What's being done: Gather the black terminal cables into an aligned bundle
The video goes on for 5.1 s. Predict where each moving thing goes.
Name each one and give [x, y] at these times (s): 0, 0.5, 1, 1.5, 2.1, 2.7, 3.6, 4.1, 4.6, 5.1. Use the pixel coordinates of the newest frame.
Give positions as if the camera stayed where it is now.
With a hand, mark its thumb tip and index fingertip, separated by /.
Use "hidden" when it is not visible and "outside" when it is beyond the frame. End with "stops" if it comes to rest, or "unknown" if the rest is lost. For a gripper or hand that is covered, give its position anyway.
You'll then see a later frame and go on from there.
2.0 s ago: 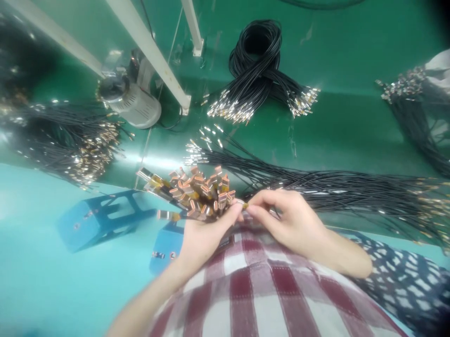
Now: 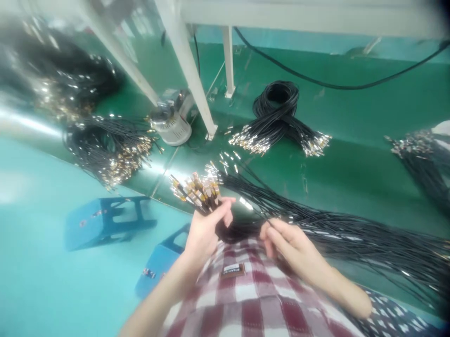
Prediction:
bundle of black terminal cables: [211, 210] [204, 218] [199, 222] [202, 215] [206, 207] [208, 209] [199, 211] [201, 213] [202, 210] [204, 207]
black terminal cable: hidden hidden [256, 195] [255, 201] [238, 217] [235, 220] hidden hidden hidden hidden
black terminal cable: hidden hidden hidden hidden hidden hidden [241, 186] [238, 182] [254, 211] [229, 208]
left hand: [230, 205]/[232, 205] [216, 206]/[218, 209] [199, 203]/[196, 219] [204, 195]/[206, 197] [224, 198]/[220, 200] [222, 198]/[220, 197] [202, 194]/[200, 208] [205, 196]/[202, 205] [212, 195]/[214, 192] [224, 202]/[220, 203]
right hand: [264, 227]/[261, 243] [235, 220]/[242, 234] [254, 196]/[260, 197] [253, 200]/[256, 202] [245, 221]/[246, 217] [245, 228]/[245, 229] [243, 187]/[244, 188] [236, 184]/[236, 182] [257, 214]/[256, 219] [233, 212]/[234, 213]

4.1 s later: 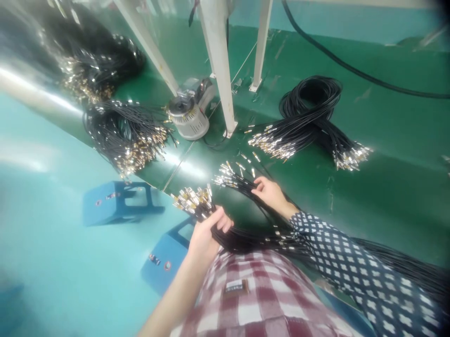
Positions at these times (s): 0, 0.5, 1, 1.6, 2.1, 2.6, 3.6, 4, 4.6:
bundle of black terminal cables: [218, 227] [220, 224] [224, 223] [225, 226] [226, 226] [223, 225] [215, 227] [221, 219] [231, 223]
black terminal cable: [255, 187] [275, 229] [252, 227] [253, 232] [252, 230] [253, 233] hidden hidden hidden
black terminal cable: hidden hidden hidden hidden hidden hidden [258, 197] [270, 226] [257, 224]
left hand: [224, 207]/[219, 217] [233, 210]/[234, 204] [247, 221]/[242, 219] [249, 223]/[244, 219] [252, 225]/[245, 222] [245, 217]/[239, 218] [221, 209]/[219, 219] [242, 217]/[240, 206] [252, 224]/[248, 221]
right hand: [253, 190]/[252, 187] [280, 236]/[276, 237] [256, 233]/[256, 233] [254, 234]/[253, 242] [253, 235]/[254, 246] [256, 237]/[258, 251] [257, 199]/[259, 202] [271, 232]/[271, 237] [262, 233]/[260, 223]

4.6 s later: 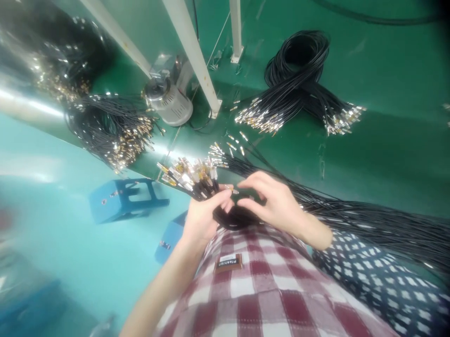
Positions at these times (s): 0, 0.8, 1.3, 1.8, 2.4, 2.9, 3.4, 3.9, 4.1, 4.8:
bundle of black terminal cables: [211, 195] [206, 196] [203, 200] stops
black terminal cable: [239, 194] [223, 192] hidden hidden hidden hidden hidden hidden hidden hidden
black terminal cable: hidden hidden [248, 173] [269, 206] [257, 229] [245, 214] [231, 205] hidden hidden hidden
black terminal cable: hidden hidden hidden hidden hidden hidden hidden [250, 175] [251, 177] [238, 188]
left hand: [232, 193]/[228, 191] [220, 188]/[224, 189] [209, 185]/[207, 196] [210, 182]/[213, 175] [218, 190]/[218, 187] [219, 192]/[217, 191] [218, 193]/[221, 186] [208, 187]/[211, 200] [211, 186]/[208, 198] [217, 189]/[217, 183]
right hand: [244, 201]/[244, 193] [222, 197]/[223, 210] [248, 173]/[249, 173] [269, 210]/[275, 211] [281, 238]/[284, 241] [253, 229]/[263, 234] [235, 211]/[240, 224] [250, 175]/[250, 174] [252, 177]/[251, 175] [237, 185]/[242, 198]

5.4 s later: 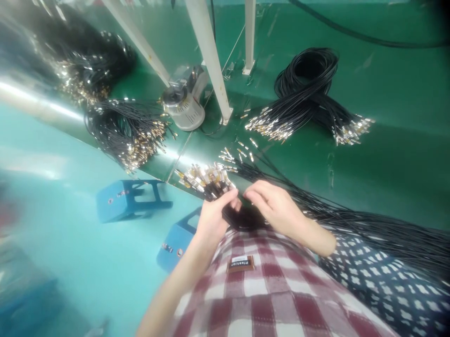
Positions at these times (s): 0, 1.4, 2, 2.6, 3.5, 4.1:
bundle of black terminal cables: [221, 199] [219, 201] [222, 204] [219, 205] [218, 200] [215, 206]
black terminal cable: hidden [253, 180] [277, 216] [251, 219] [232, 204] hidden
left hand: [239, 190]/[233, 198] [225, 188]/[224, 198] [228, 187]/[229, 180] [232, 194]/[235, 192] [229, 194]/[232, 191] [217, 189]/[216, 204]
right hand: [246, 193]/[245, 204] [253, 184]/[253, 182] [281, 219]/[281, 224] [260, 218]/[259, 219] [235, 202]/[237, 212] [250, 186]/[250, 185]

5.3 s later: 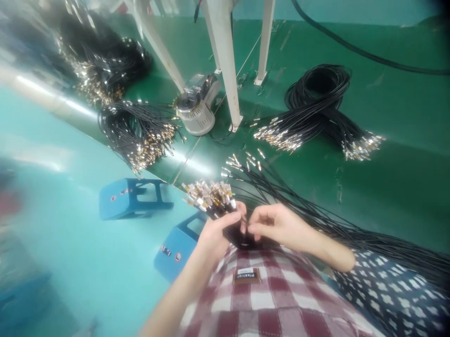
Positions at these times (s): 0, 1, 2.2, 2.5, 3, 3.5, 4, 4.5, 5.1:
bundle of black terminal cables: [226, 217] [229, 220] [227, 218] [227, 230] [226, 220] [235, 220] [234, 219] [227, 216] [225, 220]
black terminal cable: hidden [268, 218] [244, 215] hidden hidden hidden hidden hidden hidden
black terminal cable: hidden hidden hidden [263, 202] [260, 204] [271, 230] [274, 227] [246, 216] hidden
left hand: [240, 216]/[242, 216] [242, 211]/[242, 199] [241, 214]/[242, 207] [234, 221]/[234, 216] [238, 209]/[236, 204] [251, 213]/[245, 215] [244, 202]/[240, 209] [238, 209]/[243, 201] [230, 210]/[229, 220]
right hand: [249, 222]/[252, 227] [270, 223]/[271, 235] [246, 217]/[246, 229] [257, 205]/[262, 219] [258, 206]/[261, 212] [269, 230]/[272, 233] [284, 235]/[288, 233] [250, 216]/[252, 230] [245, 193]/[246, 195]

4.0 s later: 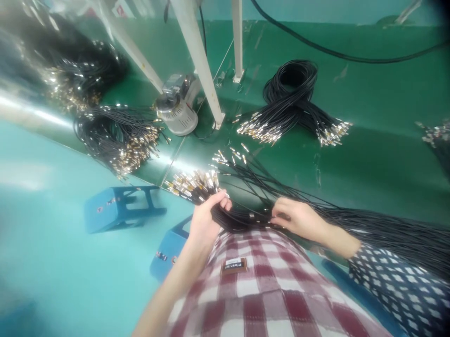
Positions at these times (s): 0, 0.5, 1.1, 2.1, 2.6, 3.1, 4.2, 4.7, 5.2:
black terminal cable: [257, 212] [229, 204] hidden hidden hidden hidden hidden hidden hidden
black terminal cable: hidden hidden [230, 184] [251, 216] [230, 204] hidden hidden hidden hidden
black terminal cable: hidden hidden hidden hidden hidden [241, 179] [241, 216] [240, 194] hidden
left hand: [225, 191]/[222, 198] [219, 197]/[226, 191] [213, 200]/[213, 210] [222, 195]/[224, 194] [222, 198]/[225, 191] [214, 197]/[218, 196] [223, 195]/[223, 194] [221, 194]/[224, 187] [216, 198]/[219, 199]
right hand: [268, 219]/[271, 217] [233, 204]/[236, 217] [232, 186]/[233, 188] [260, 222]/[264, 224] [233, 203]/[232, 214] [243, 180]/[242, 180] [247, 222]/[252, 223] [240, 201]/[241, 211] [243, 183]/[243, 184]

